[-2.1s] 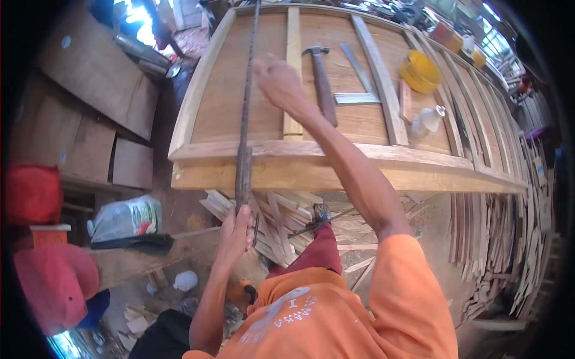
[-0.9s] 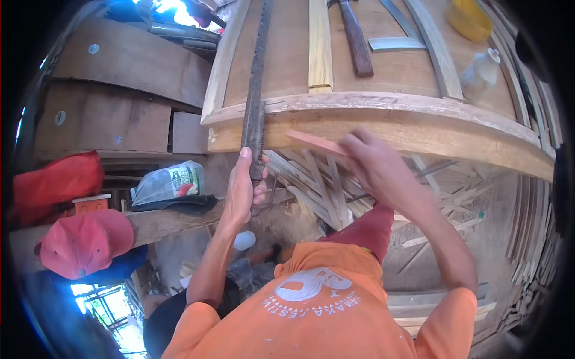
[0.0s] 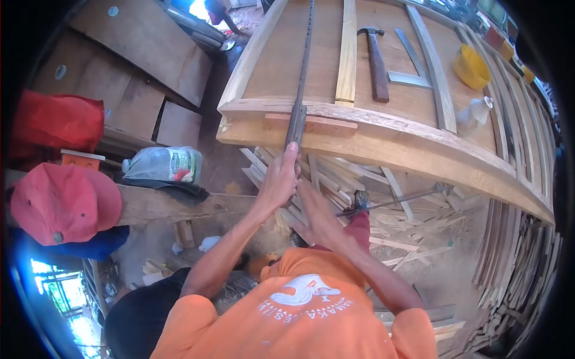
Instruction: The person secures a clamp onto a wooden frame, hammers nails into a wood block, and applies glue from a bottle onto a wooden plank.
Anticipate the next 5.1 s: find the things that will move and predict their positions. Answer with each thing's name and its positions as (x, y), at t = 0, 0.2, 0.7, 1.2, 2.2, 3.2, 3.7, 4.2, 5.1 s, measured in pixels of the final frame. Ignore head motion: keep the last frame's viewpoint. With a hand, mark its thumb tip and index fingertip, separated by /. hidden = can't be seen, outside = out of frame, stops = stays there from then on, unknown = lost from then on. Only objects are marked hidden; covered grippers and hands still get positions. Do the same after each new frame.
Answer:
long metal bar clamp: (299, 101) (299, 99) (298, 100) (297, 102) (298, 96) (279, 91) (282, 98) (272, 96) (281, 91)
left hand: (289, 142)/(300, 162) (291, 141)/(297, 163) (296, 143)/(283, 109) (293, 147)/(287, 119) (298, 140)/(283, 103) (292, 81)/(293, 75) (292, 79)/(292, 73) (290, 83)/(289, 74) (297, 86)/(295, 82)
right hand: (298, 209)/(302, 185) (276, 201)/(285, 181) (275, 198)/(275, 192) (290, 193)/(261, 192) (301, 209)/(305, 198) (256, 181)/(239, 178) (300, 205)/(298, 192) (247, 192)/(237, 175) (263, 211)/(285, 184)

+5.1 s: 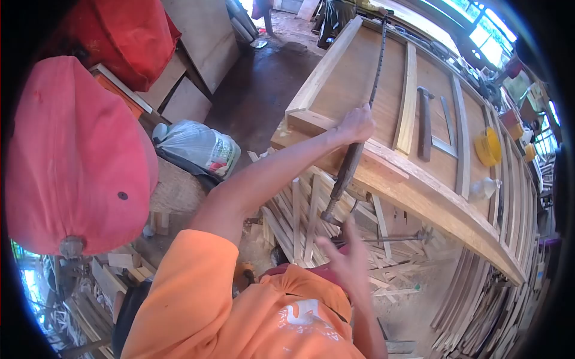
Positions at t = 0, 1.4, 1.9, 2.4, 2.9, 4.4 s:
left hand: (368, 123)/(365, 118) (367, 121)/(362, 121) (366, 128)/(362, 126) (367, 125)/(363, 124) (367, 126)/(362, 124) (327, 80)/(316, 68)
right hand: (329, 235)/(351, 213) (343, 226)/(349, 202) (318, 199)/(319, 206) (318, 205)/(306, 179) (312, 223)/(328, 186) (307, 194)/(354, 181)

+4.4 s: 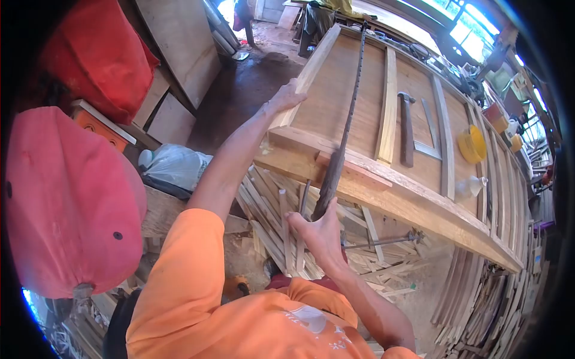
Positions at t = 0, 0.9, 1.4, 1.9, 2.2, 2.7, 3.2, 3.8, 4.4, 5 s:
claw hammer with wooden handle: (407, 129) (407, 129) (407, 129) (407, 129) (407, 129) (418, 117) (322, 161) (312, 152) (327, 148) (309, 182)
right hand: (290, 213)/(336, 195) (309, 216)/(321, 196) (336, 235)/(335, 213) (295, 220)/(355, 202) (424, 148)/(424, 144) (416, 116)/(421, 125) (373, 180)/(354, 145) (346, 160)/(315, 142) (347, 159)/(324, 140) (342, 187)/(309, 176)

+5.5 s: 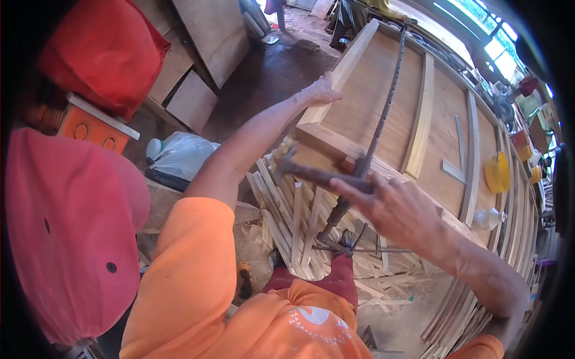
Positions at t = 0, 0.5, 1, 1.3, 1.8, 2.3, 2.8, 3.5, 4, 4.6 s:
claw hammer with wooden handle: (340, 180) (336, 178) (495, 159) (463, 167) (448, 142) (436, 138) stops
left hand: (340, 94)/(327, 75) (341, 94)/(328, 74) (342, 92)/(335, 75) (338, 91)/(332, 73) (338, 93)/(335, 74) (342, 94)/(338, 73) (342, 93)/(336, 74) (340, 92)/(330, 73) (340, 92)/(326, 65) (341, 92)/(337, 65)
right hand: (363, 203)/(339, 177) (362, 201)/(341, 170) (492, 207)/(509, 176) (462, 194)/(466, 182) (447, 152)/(447, 152) (432, 140)/(446, 135) (338, 248)/(364, 207) (342, 245)/(368, 209) (348, 256)/(388, 215) (333, 248)/(380, 219)

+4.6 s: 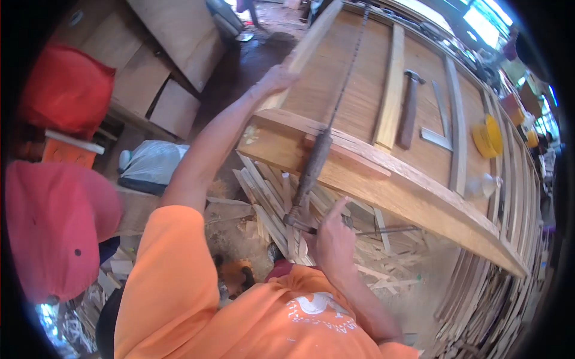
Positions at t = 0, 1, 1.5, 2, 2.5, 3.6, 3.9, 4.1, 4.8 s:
long metal bar clamp: (333, 118) (330, 119) (335, 90) stops
white glue bottle: (482, 186) (482, 186) (482, 186) (482, 186) (503, 160) (479, 145) (481, 154) (486, 163) (472, 199)
left hand: (297, 75)/(292, 49) (299, 73)/(293, 71) (302, 67)/(298, 47) (450, 109)/(453, 107) (454, 132)/(453, 120) (489, 157)/(471, 138) (488, 168)/(470, 134) (488, 178)/(482, 142) (461, 232)/(448, 213)
right hand: (303, 232)/(349, 196) (299, 224)/(327, 200) (476, 280)/(472, 261) (501, 197)/(500, 174) (501, 174)/(504, 152) (493, 171)/(493, 160) (518, 151)/(512, 143) (522, 154)/(516, 145) (488, 118)/(482, 106)

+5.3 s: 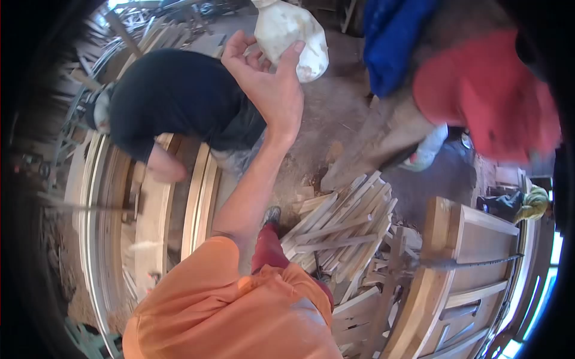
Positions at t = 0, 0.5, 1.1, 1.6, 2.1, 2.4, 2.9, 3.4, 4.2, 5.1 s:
white glue bottle: (291, 38) outside (344, 3) (392, 25) (475, 65) (496, 94) (521, 126) (548, 200) (508, 301) (528, 275)
yellow plastic tub of nails: hidden hidden hidden hidden hidden (292, 154) (365, 108) (517, 202) (495, 309) (522, 278)
left hand: (301, 44)/(243, 33) outside (348, 5)/outside (391, 24)/(381, 15) (472, 69)/(471, 61) (491, 98)/(496, 91) (518, 130)/(523, 129) (540, 208)/(548, 212) (501, 302)/(506, 307) (522, 231)/(520, 235)
right hand: (455, 272)/(458, 264) (449, 163)/(451, 165) (494, 152)/(495, 159) (439, 237)/(433, 244) (290, 185)/(285, 184) (280, 150)/(276, 148) (354, 88)/(352, 89) (516, 198)/(510, 203) (495, 315)/(490, 312) (514, 212)/(514, 222)

